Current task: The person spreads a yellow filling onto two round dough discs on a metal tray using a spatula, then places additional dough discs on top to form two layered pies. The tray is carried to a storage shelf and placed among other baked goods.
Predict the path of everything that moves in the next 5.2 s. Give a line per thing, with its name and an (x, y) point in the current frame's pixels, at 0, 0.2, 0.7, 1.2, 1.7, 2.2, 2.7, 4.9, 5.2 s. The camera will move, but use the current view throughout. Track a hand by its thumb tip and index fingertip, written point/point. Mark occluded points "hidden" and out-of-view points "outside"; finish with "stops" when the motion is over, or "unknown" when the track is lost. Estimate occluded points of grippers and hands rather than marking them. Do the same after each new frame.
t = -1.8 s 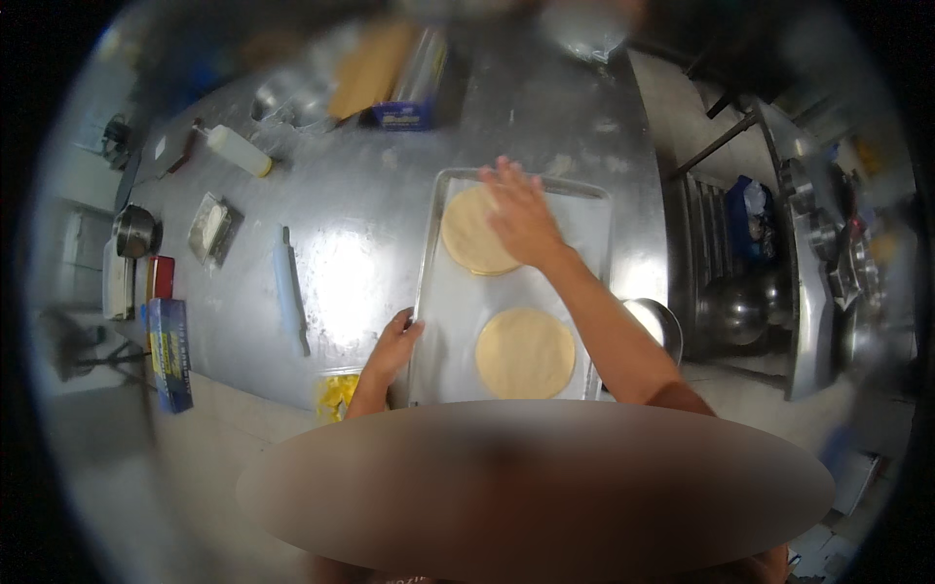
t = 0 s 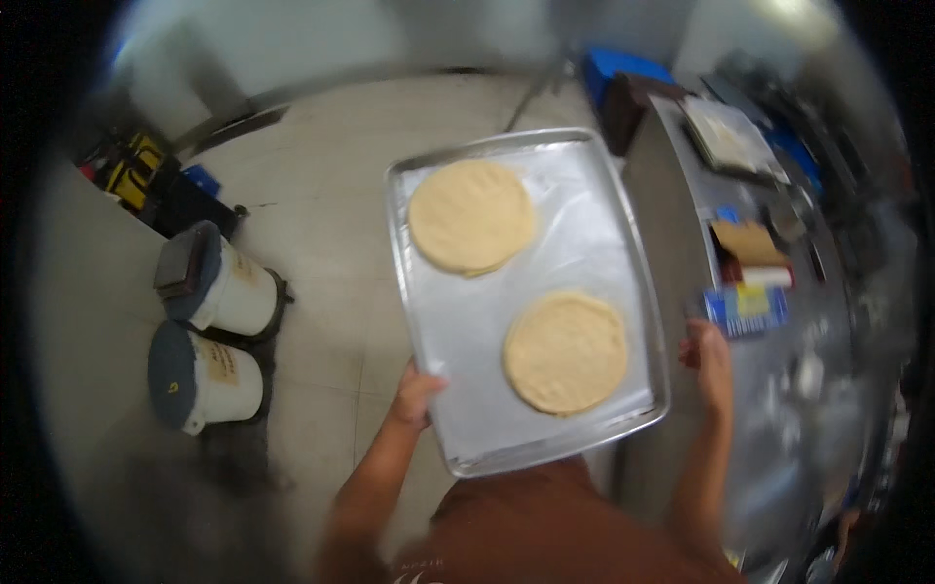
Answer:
metal tray with two round dough pies: (523, 295) (479, 214) (451, 114) (460, 41) (421, 21) outside (432, 15) outside outside
left hand: (440, 377)/(448, 340) (418, 315)/(417, 285) (443, 162)/(434, 159) (454, 61)/(447, 68) (408, 35)/(402, 41) (401, 6)/(393, 18) (400, 28)/(396, 36) outside outside
right hand: (696, 330)/(686, 324) (696, 225)/(693, 209) (490, 87)/(467, 59) outside outside (539, 3)/(544, 1) (570, 27)/(575, 25) unknown

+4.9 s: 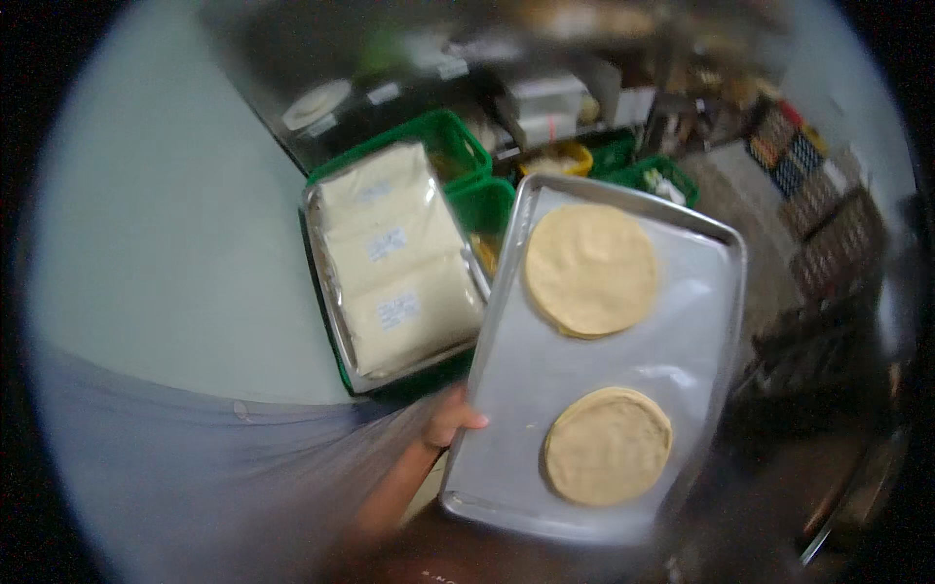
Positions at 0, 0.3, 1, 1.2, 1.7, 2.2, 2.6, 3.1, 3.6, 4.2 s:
metal tray with two round dough pies: (602, 358) (565, 261) (488, 235) (510, 203) (620, 190) (594, 134) (576, 104) (617, 83) (624, 82) (625, 115)
left hand: (479, 420)/(497, 380) (474, 354)/(482, 325) (399, 316)/(414, 306) (430, 335)/(433, 323) (568, 289)/(571, 294) (582, 181)/(578, 185) (569, 141)/(561, 145) (598, 99)/(595, 102) (612, 76)/(615, 81) (644, 122)/(643, 137)

